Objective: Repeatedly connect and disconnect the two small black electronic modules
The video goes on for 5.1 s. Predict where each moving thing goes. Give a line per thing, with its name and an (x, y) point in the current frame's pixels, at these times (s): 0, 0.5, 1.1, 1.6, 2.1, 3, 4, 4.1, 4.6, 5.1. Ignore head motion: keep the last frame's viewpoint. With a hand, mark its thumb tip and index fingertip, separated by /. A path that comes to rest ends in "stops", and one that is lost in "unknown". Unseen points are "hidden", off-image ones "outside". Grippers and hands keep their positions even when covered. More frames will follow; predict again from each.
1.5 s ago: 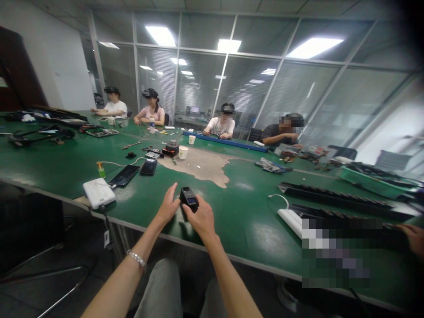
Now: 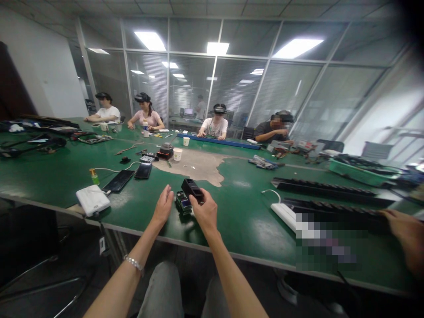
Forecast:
black plastic module casing: (193, 190) (184, 197) (183, 200) (200, 191) (201, 196) (184, 194) (183, 200) (183, 199) (196, 186) (199, 197)
left hand: (173, 192)/(170, 185) (171, 191)/(169, 185) (172, 192)/(172, 186) (180, 197)/(171, 185) (189, 218)/(175, 185) (173, 192)/(166, 183) stops
right hand: (194, 196)/(199, 188) (184, 203)/(191, 193) (182, 207)/(189, 197) (200, 195)/(206, 188) (201, 201)/(209, 193) (185, 200)/(191, 191) (183, 208)/(194, 197) (182, 208)/(192, 197) (197, 192)/(201, 186) (200, 203)/(210, 194)

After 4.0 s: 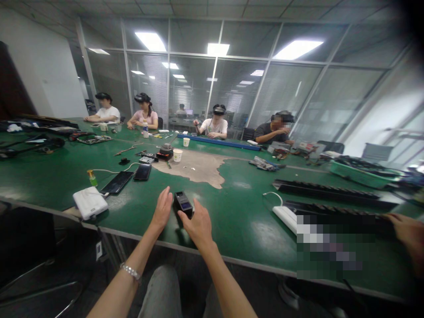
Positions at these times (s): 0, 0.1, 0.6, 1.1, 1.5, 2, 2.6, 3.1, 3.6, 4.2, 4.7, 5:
black plastic module casing: (183, 203) (183, 202) (196, 189) (199, 200) (199, 195) (183, 199) (183, 205) (196, 193) (197, 200) (185, 198) (184, 205) (184, 204)
right hand: (182, 212)/(194, 200) (182, 212)/(191, 200) (197, 195)/(201, 188) (200, 206)/(211, 197) (201, 203)/(205, 197) (184, 206)/(190, 197) (182, 214)/(192, 201) (198, 199)/(203, 192) (198, 207)/(206, 196) (187, 205)/(191, 196) (183, 213)/(192, 199) (184, 212)/(189, 200)

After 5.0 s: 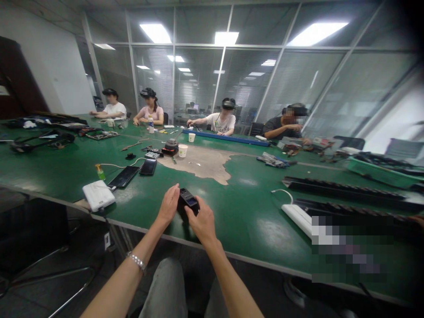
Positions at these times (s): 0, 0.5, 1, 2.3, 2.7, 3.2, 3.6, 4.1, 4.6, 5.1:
black plastic module casing: (189, 200) (200, 194) (196, 196) (185, 201) (186, 198) (201, 195) (201, 195) (190, 193) (185, 198) (185, 201)
right hand: (189, 207)/(194, 196) (202, 199)/(208, 190) (198, 205)/(203, 195) (185, 211)/(192, 201) (187, 204)/(192, 197) (203, 202)/(207, 194) (202, 204)/(209, 194) (194, 200)/(200, 190) (186, 207)/(194, 195) (187, 210)/(192, 199)

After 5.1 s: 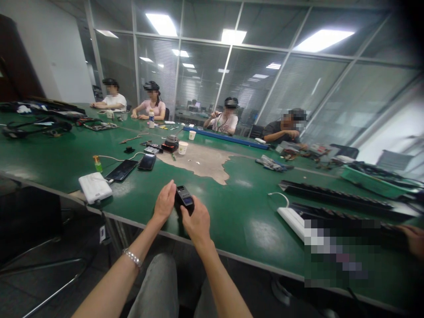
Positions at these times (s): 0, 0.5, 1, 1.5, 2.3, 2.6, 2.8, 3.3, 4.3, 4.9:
black plastic module casing: (184, 198) (196, 184) (196, 192) (194, 188) (186, 200) (186, 199) (185, 198) (196, 183) (200, 189) (186, 190)
right hand: (186, 208)/(191, 196) (199, 191)/(204, 182) (199, 200)/(206, 188) (199, 196)/(204, 185) (187, 211)/(195, 196) (188, 209)/(194, 197) (185, 206)/(193, 195) (198, 191)/(203, 182) (203, 195)/(207, 188) (188, 198)/(194, 189)

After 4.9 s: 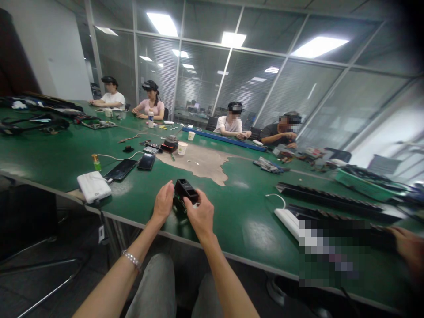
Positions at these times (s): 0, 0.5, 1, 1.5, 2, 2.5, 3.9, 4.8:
black plastic module casing: (186, 191) (185, 199) (186, 196) (197, 188) (195, 190) (194, 195) (184, 198) (204, 194)
right hand: (188, 198)/(194, 189) (184, 208)/(195, 195) (188, 205)/(192, 194) (199, 195)/(204, 186) (199, 197)/(206, 187) (195, 201)/(201, 194) (183, 206)/(189, 199) (204, 202)/(210, 194)

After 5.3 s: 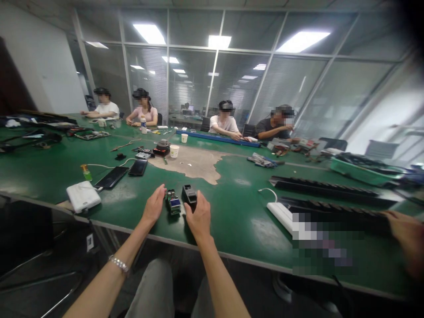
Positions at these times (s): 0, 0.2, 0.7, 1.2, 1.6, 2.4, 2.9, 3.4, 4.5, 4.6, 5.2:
black plastic module casing: (189, 196) (187, 196) (174, 195) (172, 192) (171, 194) (170, 196) (189, 193) (188, 195) (171, 195) (170, 197) (171, 200)
right hand: (189, 203)/(198, 191) (189, 204)/(194, 193) (174, 201)/(181, 190) (173, 198)/(180, 188) (170, 199)/(176, 189) (170, 203)/(175, 192) (190, 198)/(195, 189) (188, 202)/(199, 191) (171, 201)/(179, 190) (171, 204)/(178, 193) (171, 208)/(176, 198)

